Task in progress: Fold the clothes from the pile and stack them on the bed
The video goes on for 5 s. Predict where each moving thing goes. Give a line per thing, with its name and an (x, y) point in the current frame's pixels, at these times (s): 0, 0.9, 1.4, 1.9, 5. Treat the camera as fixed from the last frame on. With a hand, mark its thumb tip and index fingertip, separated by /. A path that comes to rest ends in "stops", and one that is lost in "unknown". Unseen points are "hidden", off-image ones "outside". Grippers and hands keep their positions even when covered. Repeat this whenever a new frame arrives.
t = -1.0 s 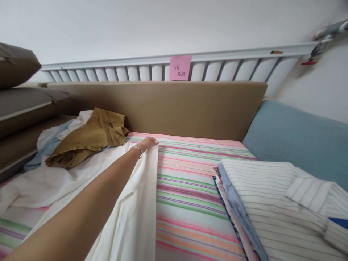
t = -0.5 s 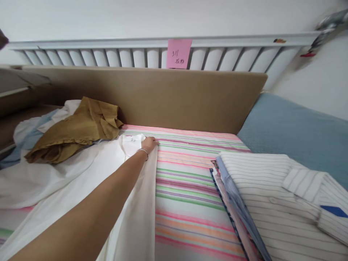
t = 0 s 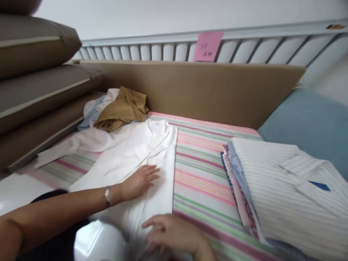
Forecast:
white long-sleeved shirt: (136, 159) (131, 183) (126, 188) (93, 208) hidden
left hand: (152, 184)/(160, 179) (86, 219)/(87, 213) (83, 206)/(89, 191) (58, 164)/(70, 163) unknown

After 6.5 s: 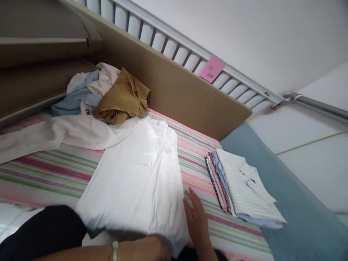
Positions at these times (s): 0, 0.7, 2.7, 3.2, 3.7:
white long-sleeved shirt: (139, 178) (139, 187) (98, 179) (141, 183) (142, 192)
left hand: outside (81, 238)/(76, 226) unknown
right hand: (185, 200)/(185, 191) (162, 238)/(165, 216) (21, 117)/(28, 120) (173, 99)/(176, 100) (204, 92)/(199, 88)

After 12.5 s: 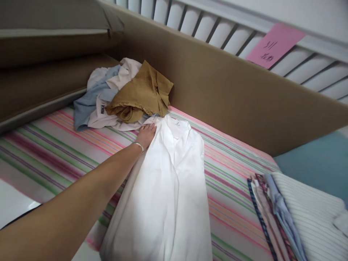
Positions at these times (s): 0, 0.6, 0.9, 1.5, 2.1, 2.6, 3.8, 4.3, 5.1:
white long-sleeved shirt: (163, 196) (163, 204) (163, 204) (161, 219) outside outside (158, 196) (158, 211) (156, 203)
left hand: (155, 132)/(157, 127) (93, 238)/(105, 216) outside/(104, 251) outside unknown

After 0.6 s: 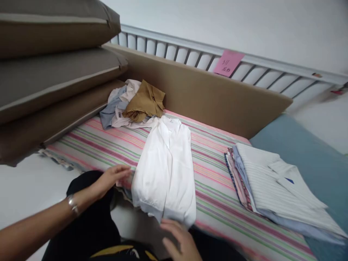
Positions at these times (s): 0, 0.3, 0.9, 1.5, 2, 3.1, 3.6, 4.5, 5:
white long-sleeved shirt: (166, 170) (166, 170) (165, 175) (159, 207) (159, 202) (162, 165) (162, 170) stops
left hand: (131, 171)/(133, 169) (133, 209)/(132, 197) (145, 223)/(150, 210) outside/(140, 248) (119, 241)/(135, 229) (127, 194)/(145, 179) unknown
right hand: (165, 241)/(160, 228) (188, 236)/(190, 229) unknown

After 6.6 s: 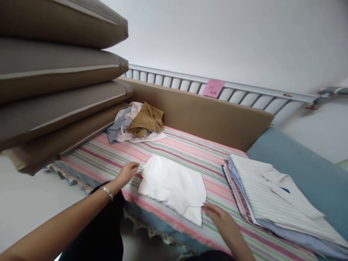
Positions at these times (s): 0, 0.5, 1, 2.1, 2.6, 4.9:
white long-sleeved shirt: (173, 187) (172, 186) (175, 186) (174, 185) (173, 186) (180, 217)
left hand: (137, 169)/(140, 167) (152, 162)/(151, 164) (155, 166)/(151, 167) (153, 169)/(151, 166) (150, 169)/(151, 162) (172, 187)/(170, 189)
right hand: (207, 211)/(201, 205) (202, 190)/(201, 193) (203, 190)/(204, 186) (200, 192)/(199, 186) (201, 200)/(199, 195) (233, 244)/(218, 227)

